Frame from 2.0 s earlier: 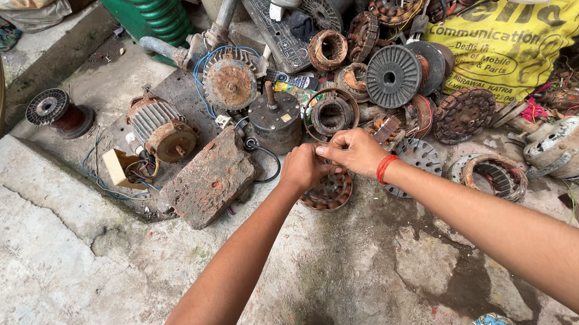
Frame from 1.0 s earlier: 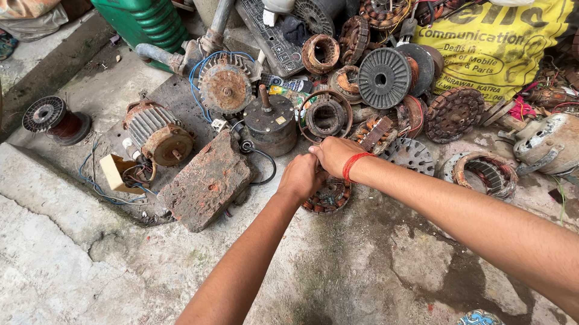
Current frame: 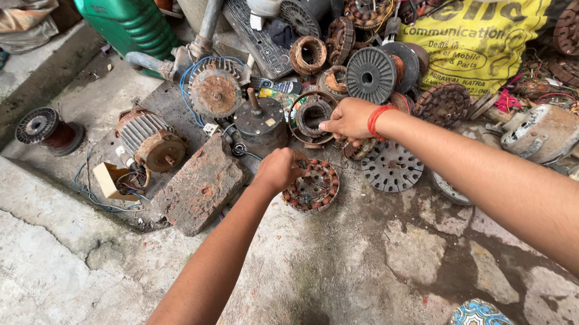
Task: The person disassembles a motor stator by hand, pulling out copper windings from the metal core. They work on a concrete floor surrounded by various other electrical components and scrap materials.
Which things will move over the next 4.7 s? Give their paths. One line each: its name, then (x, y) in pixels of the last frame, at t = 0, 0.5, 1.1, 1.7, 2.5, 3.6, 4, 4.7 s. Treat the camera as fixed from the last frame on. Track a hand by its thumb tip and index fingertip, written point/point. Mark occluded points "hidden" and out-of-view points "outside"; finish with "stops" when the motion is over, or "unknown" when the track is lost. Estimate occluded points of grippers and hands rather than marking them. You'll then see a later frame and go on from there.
left hand: (306, 175)/(306, 162) (307, 175)/(307, 162) (308, 164)/(304, 166) (308, 165)/(310, 159) (307, 168)/(312, 157) (313, 170)/(318, 159) (309, 169)/(313, 160) (310, 170)/(312, 163)
right hand: (321, 129)/(342, 141) (398, 103)/(404, 90) (314, 194)/(320, 187) (318, 189)/(319, 188) (319, 187)/(323, 188) (311, 186)/(316, 190) (326, 184)/(335, 190) (318, 194)/(318, 191)

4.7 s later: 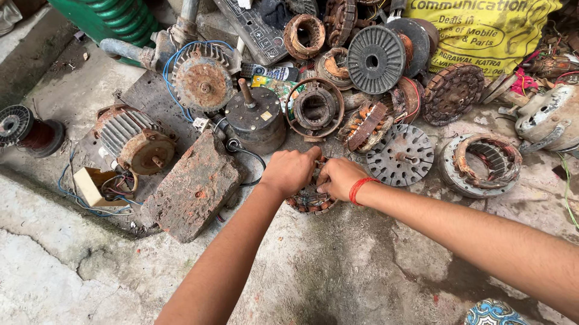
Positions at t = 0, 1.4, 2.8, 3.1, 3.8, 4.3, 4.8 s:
right hand: (320, 191)/(320, 187) (383, 82)/(385, 66) (316, 185)/(324, 189) (299, 189)/(313, 196) (312, 192)/(326, 178) (321, 185)/(330, 175) (338, 201)/(338, 186)

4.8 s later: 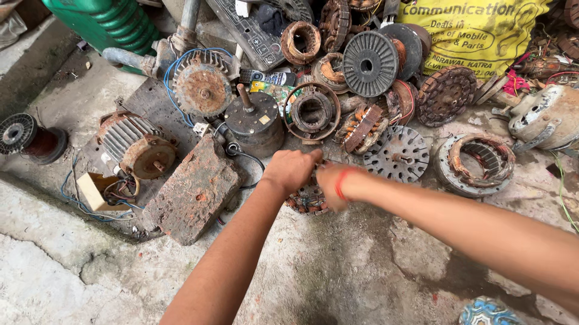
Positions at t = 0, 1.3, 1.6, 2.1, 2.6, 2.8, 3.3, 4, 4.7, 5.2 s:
left hand: (307, 166)/(314, 159) (303, 162)/(304, 159) (303, 166)/(304, 159) (307, 164)/(311, 158) (304, 170)/(308, 160) (303, 164)/(305, 158) stops
right hand: (335, 202)/(336, 188) (320, 184)/(320, 184) (316, 184)/(323, 182) (315, 182)/(321, 190) (336, 172)/(343, 186) (348, 153)/(360, 166) (339, 136)/(338, 127) (318, 187)/(316, 183) (343, 131)/(345, 122) (306, 204)/(309, 199)

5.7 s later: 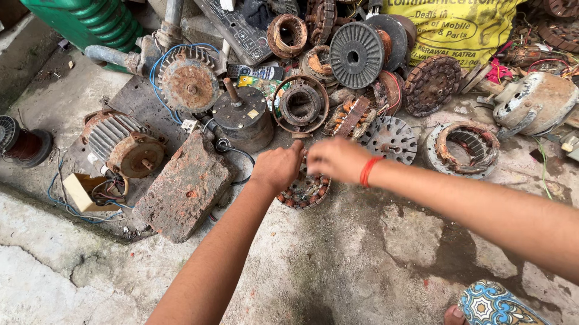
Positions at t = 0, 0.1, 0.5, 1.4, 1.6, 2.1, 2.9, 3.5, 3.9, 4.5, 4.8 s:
right hand: (309, 168)/(314, 164) (321, 137)/(320, 126) (312, 205)/(306, 190) (314, 180)/(320, 174) (326, 134)/(325, 123) (332, 174)/(327, 166) (317, 190)/(311, 188) (317, 184)/(313, 178) (320, 187)/(316, 184) (326, 187)/(313, 182) (315, 194)/(311, 191)

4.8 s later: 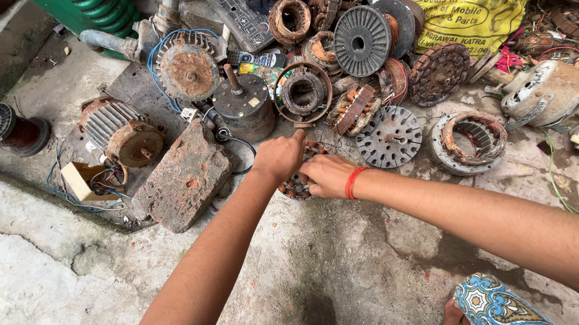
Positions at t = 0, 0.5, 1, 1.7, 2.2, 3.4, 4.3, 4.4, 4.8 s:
left hand: (304, 143)/(298, 140) (304, 142)/(297, 139) (299, 142)/(300, 133) (295, 143)/(297, 127) (297, 145)/(302, 128) stops
right hand: (316, 186)/(312, 183) (329, 140)/(328, 137) (344, 139)/(340, 133) (326, 157)/(321, 150) (331, 152)/(325, 147) (319, 182)/(313, 181) (330, 177)/(319, 171) (334, 166)/(322, 162) (312, 185)/(314, 181)

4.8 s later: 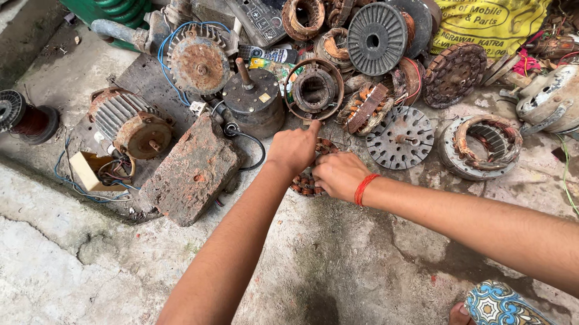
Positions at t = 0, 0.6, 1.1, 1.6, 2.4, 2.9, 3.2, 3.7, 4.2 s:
left hand: (308, 139)/(312, 126) (307, 145)/(312, 129) (307, 143)/(313, 130) (307, 145)/(311, 130) (325, 137)/(309, 128) (301, 170)/(310, 138) (300, 166)/(302, 147) (282, 165)/(292, 137) (277, 157)/(289, 133)
right hand: (321, 185)/(322, 181) (315, 180)/(317, 175) (318, 180)/(319, 175) (320, 178)/(322, 174) (329, 165)/(333, 156) (341, 160)/(345, 148) (327, 147)/(328, 132) (314, 134)/(303, 111) (307, 164)/(312, 154)

